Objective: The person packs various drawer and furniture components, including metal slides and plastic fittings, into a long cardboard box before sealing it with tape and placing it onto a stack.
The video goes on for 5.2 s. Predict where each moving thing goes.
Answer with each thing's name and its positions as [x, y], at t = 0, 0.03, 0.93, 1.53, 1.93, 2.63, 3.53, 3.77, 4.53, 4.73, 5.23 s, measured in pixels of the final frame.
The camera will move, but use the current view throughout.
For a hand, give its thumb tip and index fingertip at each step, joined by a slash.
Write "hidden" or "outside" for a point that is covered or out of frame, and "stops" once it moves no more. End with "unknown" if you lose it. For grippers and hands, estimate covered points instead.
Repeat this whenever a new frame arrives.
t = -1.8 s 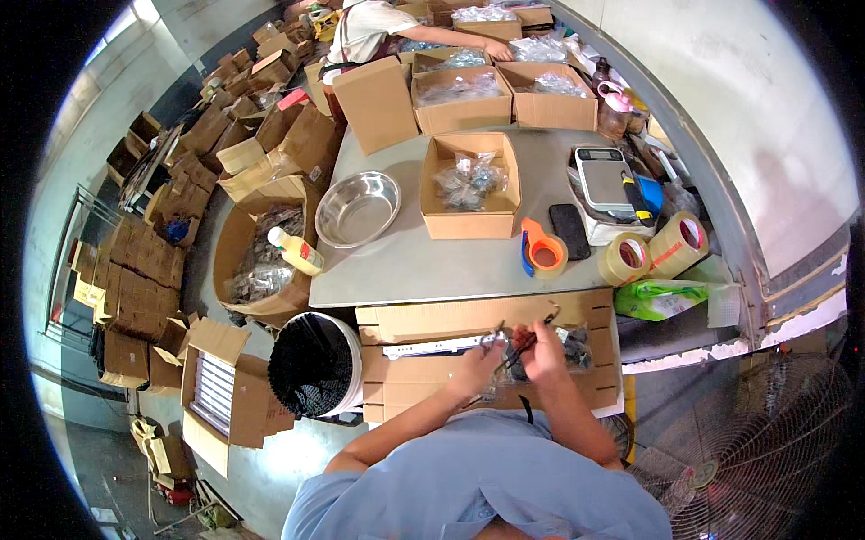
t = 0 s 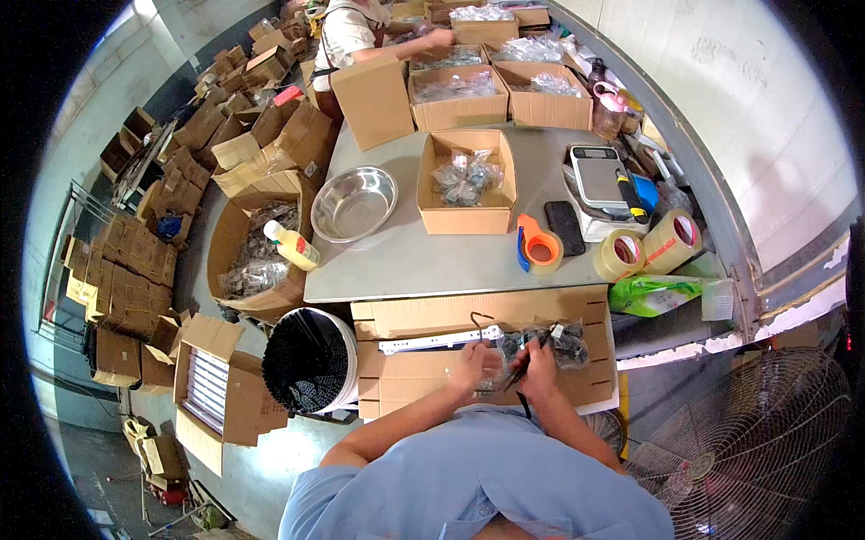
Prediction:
small open cardboard box: [466, 182] [466, 182] [466, 182] [466, 182] [461, 182] [459, 221] [458, 262] [457, 195] stops
clear bags of fittings: [465, 177] [465, 177] [465, 177] [465, 177] [465, 177] [452, 241] [427, 362] [425, 360] [429, 346] [442, 341] [437, 356]
left hand: [491, 346]/[502, 348] [488, 345]/[497, 345] [451, 413]/[477, 387] [447, 410]/[474, 384] [460, 401]/[473, 377] [464, 402]/[479, 371] [459, 397]/[468, 376] [466, 403]/[471, 379] [452, 375]/[466, 352] [455, 365]/[465, 342] [476, 379]/[479, 346]
right hand: [529, 337]/[518, 345] [530, 336]/[520, 344] [535, 352]/[531, 345] [549, 344]/[548, 340] [476, 209]/[471, 222] [522, 279]/[513, 270] [521, 306]/[523, 287] [496, 239]/[498, 229] [484, 335]/[477, 328] [493, 335]/[489, 324] [514, 314]/[516, 292]

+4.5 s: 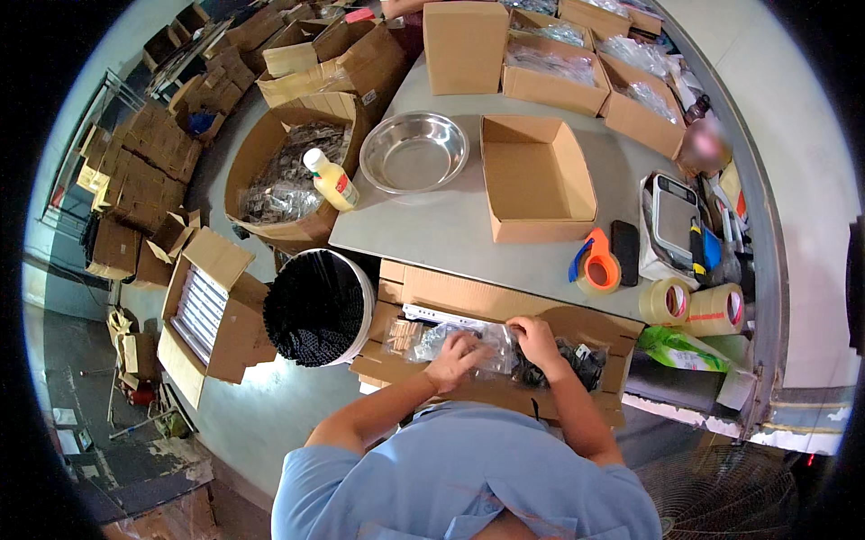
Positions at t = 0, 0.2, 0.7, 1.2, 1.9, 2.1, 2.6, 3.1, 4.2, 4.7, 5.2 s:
clear bags of fittings: [469, 346] [483, 343] [474, 359] [483, 367] [483, 367] [483, 367] [483, 367] [483, 367] [483, 367] [483, 367] hidden
left hand: [469, 365]/[492, 348] [475, 357]/[494, 337] [490, 376]/[504, 344] [449, 405]/[483, 372] [480, 351]/[490, 326] [483, 365]/[492, 337] [448, 362]/[438, 332] [403, 339]/[388, 327] [428, 342]/[414, 331] [457, 375]/[479, 332] [501, 385]/[530, 355]
right hand: [513, 335]/[508, 324] [521, 337]/[520, 324] [548, 322]/[558, 301] [543, 343]/[558, 322] [534, 364]/[547, 342] [526, 370]/[541, 352] [532, 397]/[544, 348] unknown

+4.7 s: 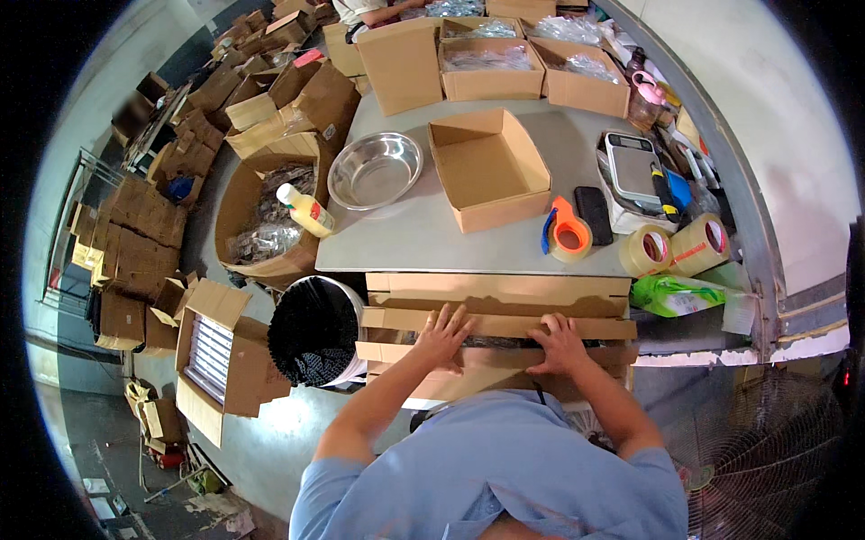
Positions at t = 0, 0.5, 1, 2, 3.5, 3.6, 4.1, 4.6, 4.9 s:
long cardboard box: [495, 344] [502, 345] [501, 347] [498, 353] [479, 345] [476, 344] [478, 345] [475, 340] [474, 362]
orange and blue tape dispenser: [566, 231] [566, 231] [572, 230] [576, 357] [449, 332] [453, 330] [461, 382] [535, 326] [542, 344]
left hand: [459, 368]/[469, 322] [504, 370]/[525, 334] [549, 372]/[565, 344] [546, 368]/[560, 344] [431, 362]/[441, 338] [433, 362]/[443, 337] [442, 361]/[447, 335] [463, 352]/[474, 319] [428, 355]/[398, 348]
right hand: [534, 371]/[530, 329] [572, 369]/[572, 317] [540, 258]/[545, 233] [576, 362]/[582, 345] [436, 317]/[447, 309] [439, 319]/[451, 310] [459, 371]/[458, 366] [499, 361]/[501, 338] [434, 321]/[426, 312]

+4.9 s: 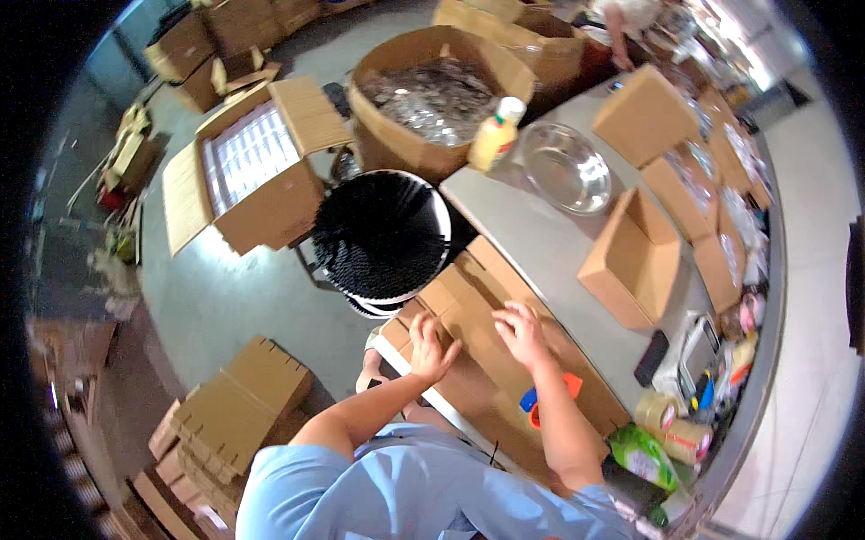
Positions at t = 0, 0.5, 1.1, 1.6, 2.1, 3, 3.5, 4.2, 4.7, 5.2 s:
long cardboard box: [497, 387] [494, 373] [499, 374] [505, 369] [490, 372] [510, 373] [517, 381] [501, 408] [502, 400] [495, 398]
orange and blue tape dispenser: [547, 400] [547, 400] [547, 400] [554, 387] [474, 330] [488, 348] [565, 423] [515, 420] stops
left hand: [458, 345]/[442, 318] [464, 321]/[432, 305] [463, 313]/[453, 308] [460, 317]/[449, 306] [441, 293]/[453, 305] [459, 312]/[448, 296] [492, 365]/[509, 332] [485, 371]/[505, 353] [542, 421]/[557, 408] [539, 418]/[547, 404]
right hand: [496, 326]/[495, 313] [447, 302]/[446, 295] [460, 274]/[466, 283] [515, 404]/[536, 385] [482, 356]/[492, 328] [501, 365]/[496, 337] [570, 441]/[569, 414] [533, 440]/[559, 448] [536, 420]/[558, 427] [541, 430]/[545, 432]

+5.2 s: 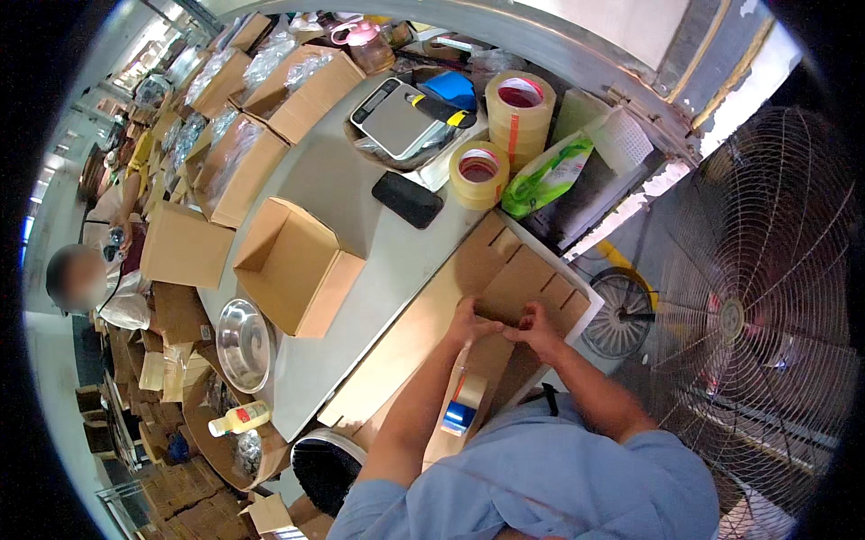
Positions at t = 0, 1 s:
orange and blue tape dispenser: [461, 406] [514, 281]
right hand: [507, 331]/[518, 313] [519, 281]/[523, 262]

